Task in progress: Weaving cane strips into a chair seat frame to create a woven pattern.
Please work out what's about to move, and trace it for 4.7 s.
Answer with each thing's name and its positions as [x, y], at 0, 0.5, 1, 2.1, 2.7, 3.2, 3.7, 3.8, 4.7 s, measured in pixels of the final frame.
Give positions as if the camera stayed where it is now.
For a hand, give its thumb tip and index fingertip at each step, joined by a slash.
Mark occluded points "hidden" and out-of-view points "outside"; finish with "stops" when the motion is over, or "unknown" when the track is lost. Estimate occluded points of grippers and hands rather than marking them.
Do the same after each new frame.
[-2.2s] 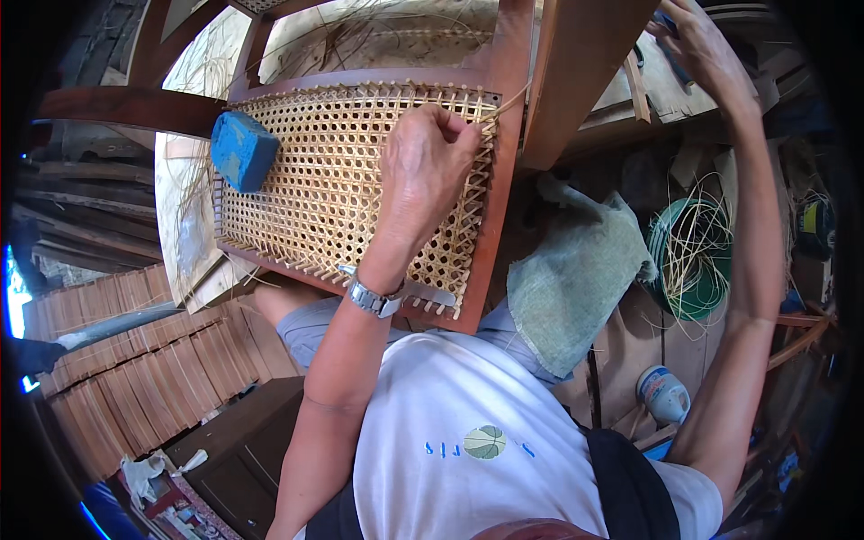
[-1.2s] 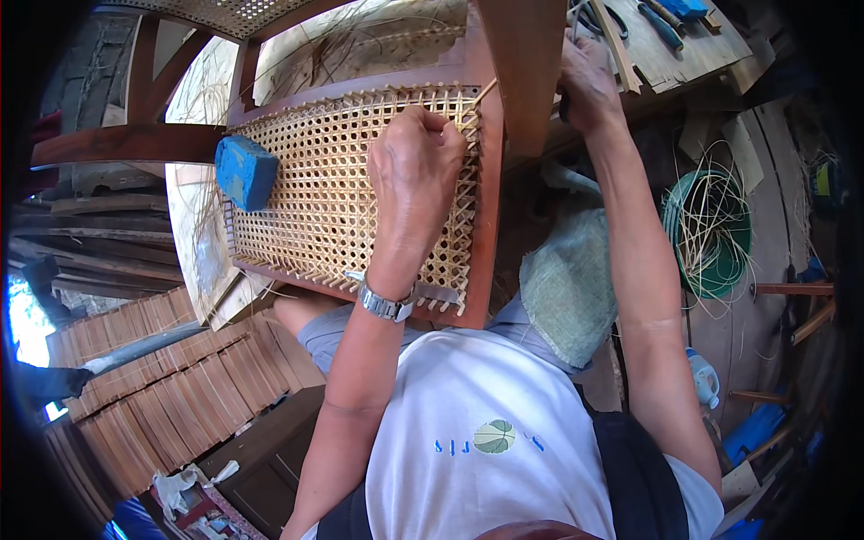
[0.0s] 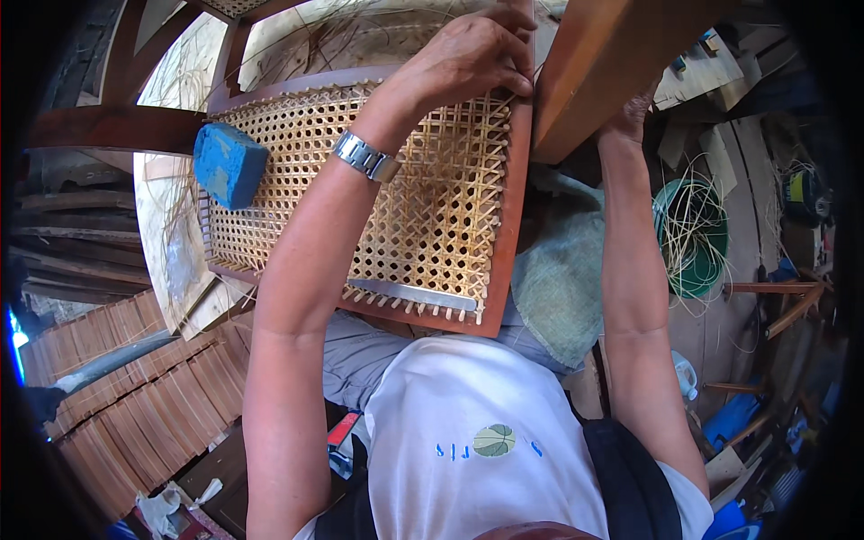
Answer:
black-handled scissors: hidden hidden hidden hidden [564, 300] [555, 202] [553, 198] [558, 204] [579, 76]
thin cane strip: [532, 73] hidden hidden [532, 107] [533, 103] [529, 106] [532, 110] [529, 98] [507, 40]
left hand: [532, 82]/[523, 63] [525, 85]/[522, 68] [526, 83]/[522, 69] [548, 98]/[544, 81] [546, 98]/[543, 81] [546, 98]/[543, 81] [548, 102]/[545, 85] [533, 79]/[530, 62] [496, 120]/[496, 108]
right hand: [624, 41]/[623, 20] [689, 61]/[664, 62] [668, 43]/[672, 42] [694, 43]/[677, 31] [557, 341]/[562, 333] [551, 246]/[566, 261] [543, 234]/[571, 258] [548, 247]/[584, 266] [612, 24]/[621, 26]

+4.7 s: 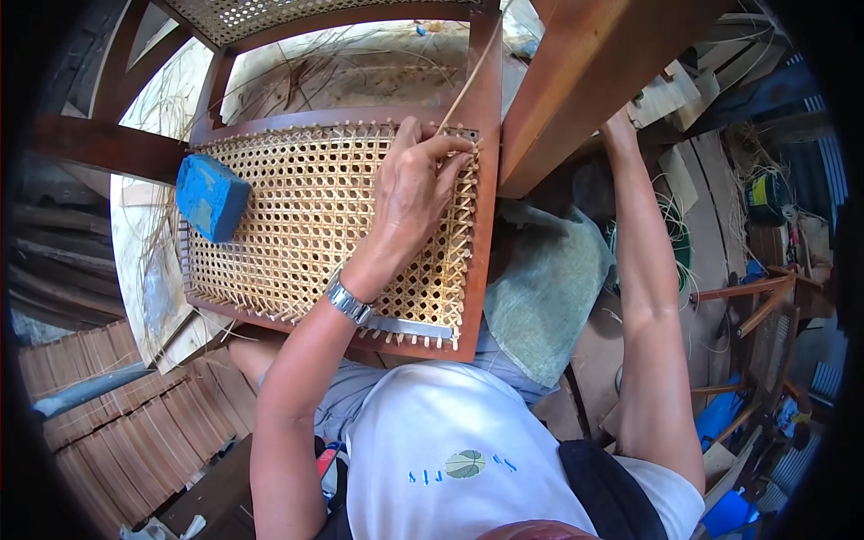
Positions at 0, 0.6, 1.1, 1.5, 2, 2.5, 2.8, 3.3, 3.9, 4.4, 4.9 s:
black-handled scissors: [527, 112] [531, 45] stops
small metal weaving tool: hidden [501, 201] [499, 182] [493, 175] [536, 246] [541, 276] [538, 292] [530, 321] [477, 388] [439, 352] [510, 322]
thin cane strip: [466, 84] [458, 86] [458, 93] [458, 88] [467, 110] [481, 115] [441, 77] [291, 227] [394, 289] [170, 409] [200, 376]
left hand: [456, 159]/[456, 148] [464, 150]/[456, 144] [469, 153]/[460, 146] [463, 153]/[459, 149] [459, 159]/[460, 148] [436, 171]/[459, 153] [422, 161]/[444, 153] [354, 343]/[372, 320] [415, 392]/[431, 384] [191, 396]/[187, 378] [229, 362]/[229, 345]
right hand: [563, 57]/[571, 58] [489, 202]/[487, 143] [486, 188]/[484, 143] [483, 192]/[484, 143] [511, 233]/[504, 207] [519, 267]/[516, 248] [518, 282]/[513, 267] [489, 319]/[486, 300] [448, 355]/[438, 333] [407, 357]/[403, 342] [490, 310]/[488, 309]

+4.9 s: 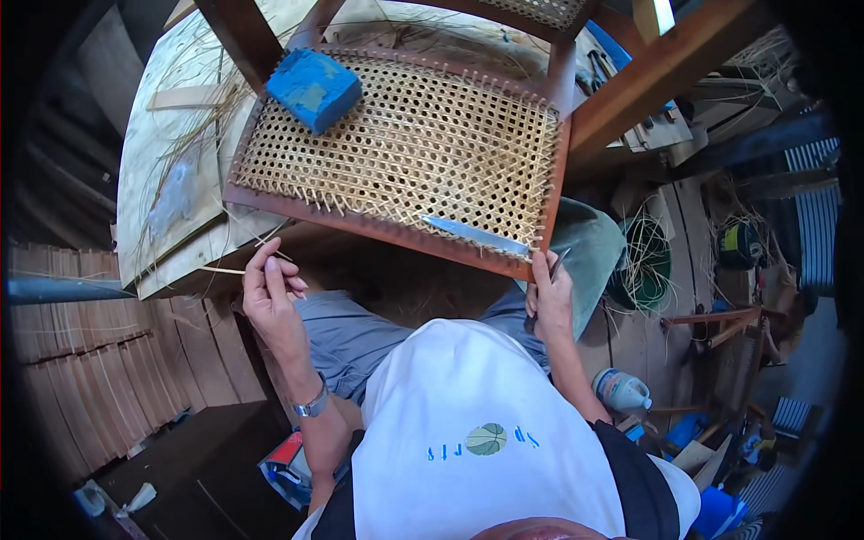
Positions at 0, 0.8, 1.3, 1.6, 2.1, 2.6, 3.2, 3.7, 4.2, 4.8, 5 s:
small metal weaving tool: [555, 267] [564, 260] [547, 269] [598, 251] [610, 232] [612, 167] [595, 163] [608, 193] [617, 223] [625, 241] [615, 224]
thin cane strip: [224, 270] [252, 211] [468, 284] [488, 267] [454, 224] [455, 176] [448, 172] [468, 181] [471, 197] [506, 195] [469, 161]
left hand: [269, 261]/[275, 241] [336, 281]/[296, 247] [443, 308]/[447, 309] [407, 309]/[410, 313] [352, 250]/[346, 252] [332, 211]/[327, 215] [326, 200]/[330, 202] [323, 191]/[325, 196] [320, 192]/[324, 198] [378, 205]/[375, 214] [306, 188]/[314, 195]
right hand: [543, 252]/[533, 258] [552, 246]/[550, 242] [499, 269]/[492, 259] [566, 223]/[565, 216] [582, 207]/[578, 204] [579, 152]/[579, 151] [571, 154]/[570, 155] [580, 186]/[578, 189] [587, 212]/[583, 213] [611, 213]/[608, 211] [590, 201]/[587, 198]

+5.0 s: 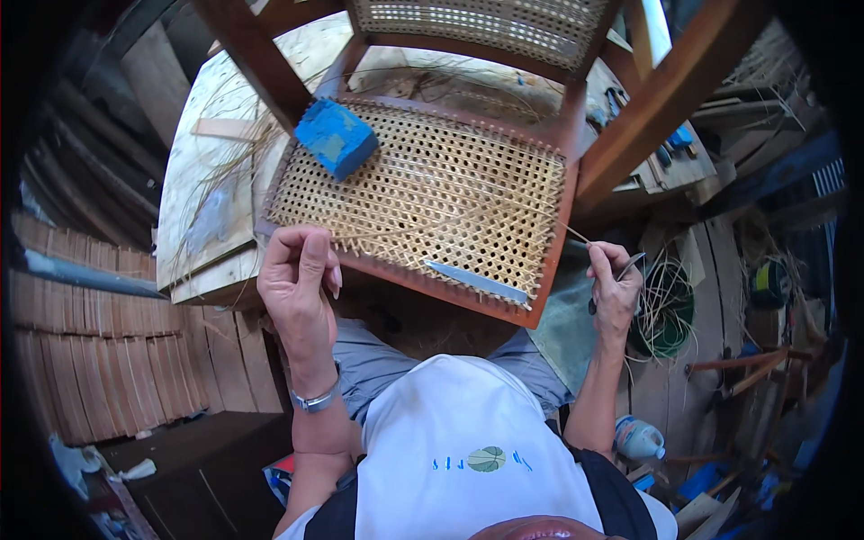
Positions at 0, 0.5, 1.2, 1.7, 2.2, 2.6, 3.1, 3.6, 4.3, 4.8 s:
small metal weaving tool: [622, 273] [584, 209] hidden hidden [482, 269] [522, 321] [550, 323] [556, 316] [586, 322] hidden
long thin cane strip: hidden hidden hidden [241, 250] [381, 262] [356, 284] [361, 308] [342, 317] [326, 318] [339, 311]
left hand: [312, 234]/[321, 239] [189, 232]/[200, 230] [212, 188]/[192, 186] [219, 242]/[218, 236] [405, 272]/[410, 240] [405, 293]/[401, 262] [294, 280]/[294, 255] [306, 299]/[308, 276] [252, 305]/[248, 282] [282, 312]/[284, 288]
right hand: [598, 249]/[595, 246] [531, 195]/[522, 178] [538, 96]/[543, 95] [529, 70]/[533, 71] [445, 278]/[435, 268] [489, 334]/[464, 335] [507, 344]/[507, 348] [520, 337]/[520, 340] [554, 319]/[564, 323] [608, 299]/[615, 308]

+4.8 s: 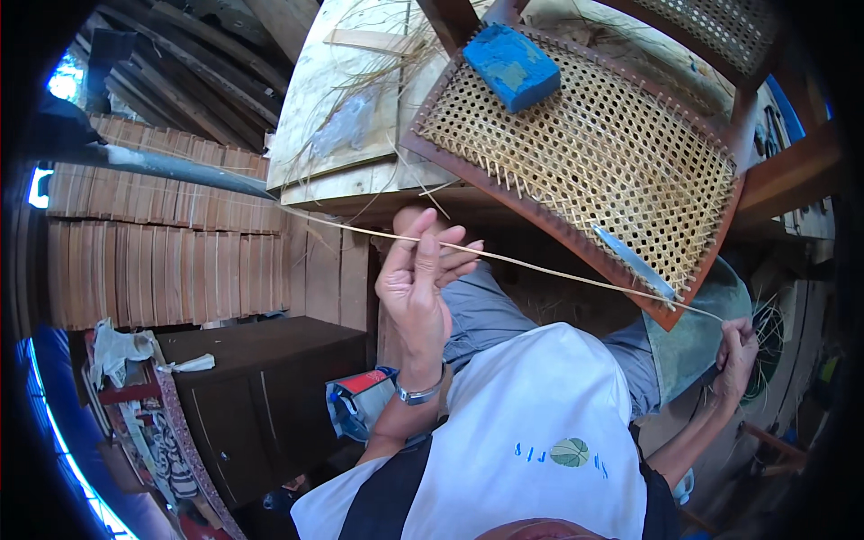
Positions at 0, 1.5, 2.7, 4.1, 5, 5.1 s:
small metal weaving tool: hidden [764, 361] [763, 347] hidden [733, 392] [761, 377]
long thin cane strip: [479, 252] [556, 280] [616, 327] [593, 328] [593, 330] [604, 324]
left hand: [422, 241]/[427, 214] [450, 250]/[456, 229] [495, 309]/[491, 309] [481, 297]/[484, 294] [469, 285]/[476, 290] [468, 280]/[474, 284]
right hand: [725, 320]/[727, 332] [764, 336]/[761, 334] [756, 322]/[759, 309] [757, 350]/[751, 360] [763, 354]/[753, 347] [765, 356]/[755, 347]

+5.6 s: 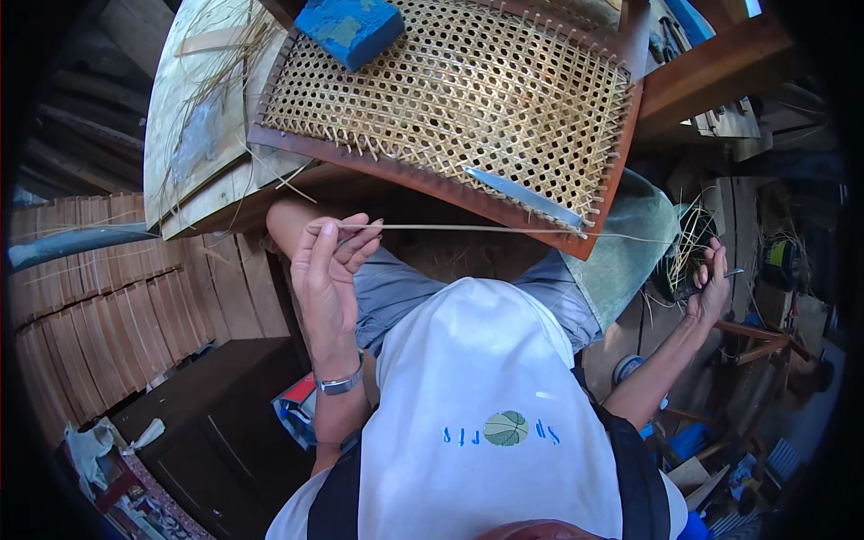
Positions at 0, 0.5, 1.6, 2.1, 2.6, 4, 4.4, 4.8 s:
black-handled scissors: [670, 40] [670, 40] hidden [717, 206] [600, 335] hidden hidden hidden
small metal weaving tool: [728, 274] hidden hidden hidden hidden hidden [581, 265] [614, 270]
long thin cane strip: [506, 229] [468, 257] [507, 222] [547, 226] [606, 254] [423, 244] [388, 269] [388, 270]
left hand: [326, 223]/[338, 219] [365, 217]/[374, 221] [458, 267]/[467, 259] [505, 266]/[513, 265] [564, 273]/[566, 274] [350, 212]/[354, 210] [238, 260]/[240, 258] [234, 269]/[235, 268]
right hand: [723, 247]/[712, 237] [570, 265]/[559, 240] [679, 89]/[680, 92] [685, 207]/[685, 202] [558, 375]/[574, 356] [514, 260]/[501, 248] [530, 282]/[530, 282] [569, 280]/[568, 281]

